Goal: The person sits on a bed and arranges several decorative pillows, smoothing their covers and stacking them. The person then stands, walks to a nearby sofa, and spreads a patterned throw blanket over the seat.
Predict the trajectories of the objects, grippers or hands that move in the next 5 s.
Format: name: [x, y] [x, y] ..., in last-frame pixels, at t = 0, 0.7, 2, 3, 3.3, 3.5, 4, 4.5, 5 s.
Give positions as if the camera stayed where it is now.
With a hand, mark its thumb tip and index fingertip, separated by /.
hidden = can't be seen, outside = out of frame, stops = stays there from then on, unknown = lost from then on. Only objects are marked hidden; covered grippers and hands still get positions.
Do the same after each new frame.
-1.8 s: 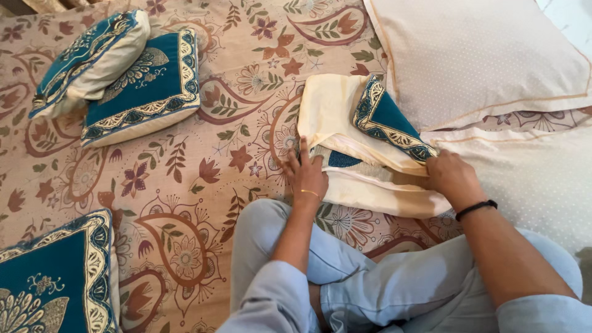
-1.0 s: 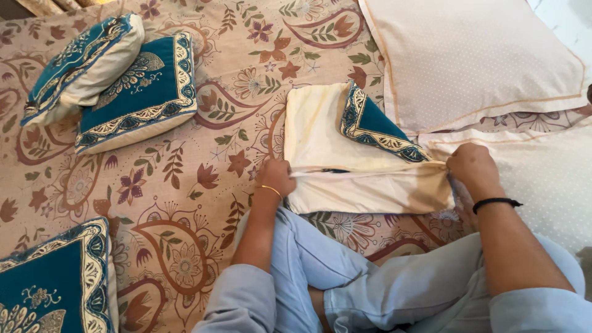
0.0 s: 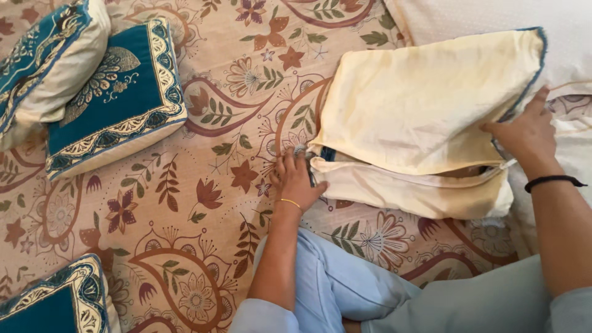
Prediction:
empty cream and teal cushion cover: [421, 130] [416, 168] [517, 211] stops
maroon and blue wavy-patterned cushion: hidden hidden outside outside outside outside outside [561, 212] [511, 233]
left hand: [328, 186]/[300, 150] [317, 199]/[313, 191] outside outside outside outside [491, 216]/[482, 179] [467, 218]/[440, 170] [392, 237]/[384, 188]
right hand: [478, 129]/[549, 90] [504, 191]/[505, 147] outside outside outside outside [555, 194]/[571, 191] outside outside

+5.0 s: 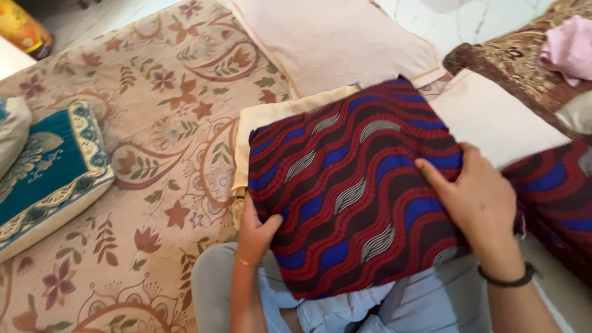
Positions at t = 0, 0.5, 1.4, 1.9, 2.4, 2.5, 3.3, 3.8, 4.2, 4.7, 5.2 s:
maroon and blue wavy-patterned cushion: [361, 190] [342, 221] [295, 187] [299, 166] [279, 162] stops
teal embroidered cushion with cream back: outside outside outside outside outside outside outside outside outside [89, 202] [292, 132]
left hand: [278, 217]/[264, 180] [259, 222]/[245, 212] [229, 228]/[210, 203] [265, 189]/[252, 166] [251, 172]/[236, 151] [250, 170]/[237, 149] [261, 179]/[257, 163] [168, 290]/[135, 288] outside [95, 247]/[72, 236] [338, 218]/[344, 201]
right hand: [420, 163]/[463, 151] [366, 197]/[404, 176] [329, 171]/[351, 137] [357, 196]/[366, 173] [250, 170]/[243, 144] [242, 153]/[234, 130] [298, 148]/[308, 123] [274, 181]/[281, 152] [250, 215]/[243, 190] [262, 182]/[260, 181] [355, 132]/[370, 110]

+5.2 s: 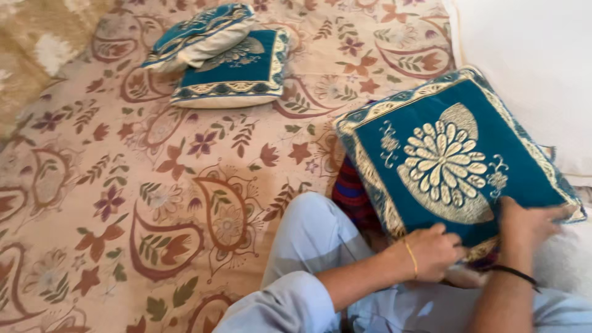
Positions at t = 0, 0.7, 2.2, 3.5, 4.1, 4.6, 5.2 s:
teal embroidered cushion with cream back: [449, 162] [447, 193] [458, 171] [458, 171] [459, 192] [498, 189] [493, 191]
left hand: [444, 266]/[461, 256] [385, 159]/[371, 140] [378, 167]/[373, 142] [410, 182]/[403, 153] [371, 172]/[353, 162] [423, 237]/[399, 239] [418, 208]/[418, 190]
right hand: [518, 206]/[559, 196] [378, 200]/[390, 171] [447, 168]/[482, 150] [465, 174]/[507, 147] [492, 268]/[540, 194] [524, 182]/[540, 164] [419, 205]/[434, 169]

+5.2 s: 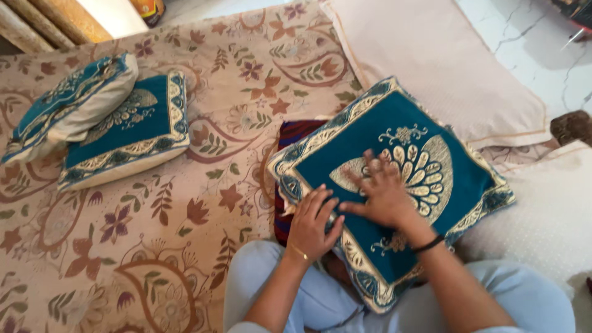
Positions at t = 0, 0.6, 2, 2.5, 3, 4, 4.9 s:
teal embroidered cushion with cream back: [393, 185] [392, 193] [386, 184] [382, 190] [385, 182] [380, 165] [383, 185]
left hand: [342, 216]/[335, 199] [311, 200]/[273, 183] [306, 198]/[286, 179] [300, 198]/[282, 185] [336, 234]/[328, 224] [351, 219]/[328, 186] [347, 232]/[332, 194]
right hand: [343, 208]/[345, 169] [405, 220]/[459, 185] [342, 189]/[353, 152] [415, 174]/[464, 167] [348, 188]/[350, 163] [300, 145]/[303, 123] [421, 171]/[436, 149]

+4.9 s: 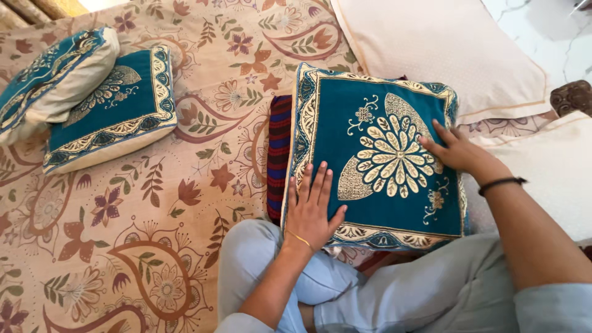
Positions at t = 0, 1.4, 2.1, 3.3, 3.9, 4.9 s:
teal embroidered cushion with cream back: [379, 157] [375, 153] [382, 154] [408, 90] [357, 155] [381, 160]
left hand: [343, 206]/[327, 169] [368, 107]/[337, 88] [308, 176]/[281, 157] [305, 149]/[261, 115] [266, 164]/[280, 149] [316, 187]/[316, 171]
right hand: [418, 142]/[433, 119] [433, 138]/[429, 117] [338, 192]/[321, 169] [484, 112]/[540, 61] [446, 148]/[434, 142] [323, 208]/[318, 172]

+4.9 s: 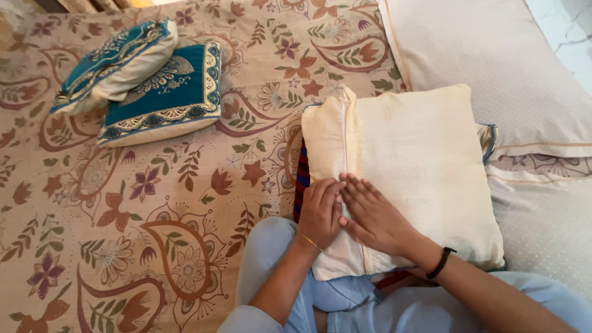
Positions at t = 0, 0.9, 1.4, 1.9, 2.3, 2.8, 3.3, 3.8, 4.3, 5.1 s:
teal embroidered cushion with cream back: [402, 180] [402, 180] [402, 180] [398, 189] [398, 189] [390, 192] [379, 193] [390, 195] stops
left hand: [339, 198]/[342, 183] [353, 115]/[338, 111] [359, 120]/[357, 115] [344, 119]/[330, 114] [342, 125]/[324, 124] [281, 170]/[279, 173] [325, 249]/[320, 257] [346, 181]/[335, 153] [343, 175]/[335, 152] [330, 172]/[323, 152]
right hand: [342, 220]/[343, 185] [357, 229]/[352, 190] [359, 229]/[352, 193] [417, 184]/[448, 140] [426, 185]/[474, 146] [370, 269]/[327, 227] [456, 182]/[449, 153] [335, 225]/[340, 191] [431, 153]/[458, 147] [339, 133]/[361, 114]

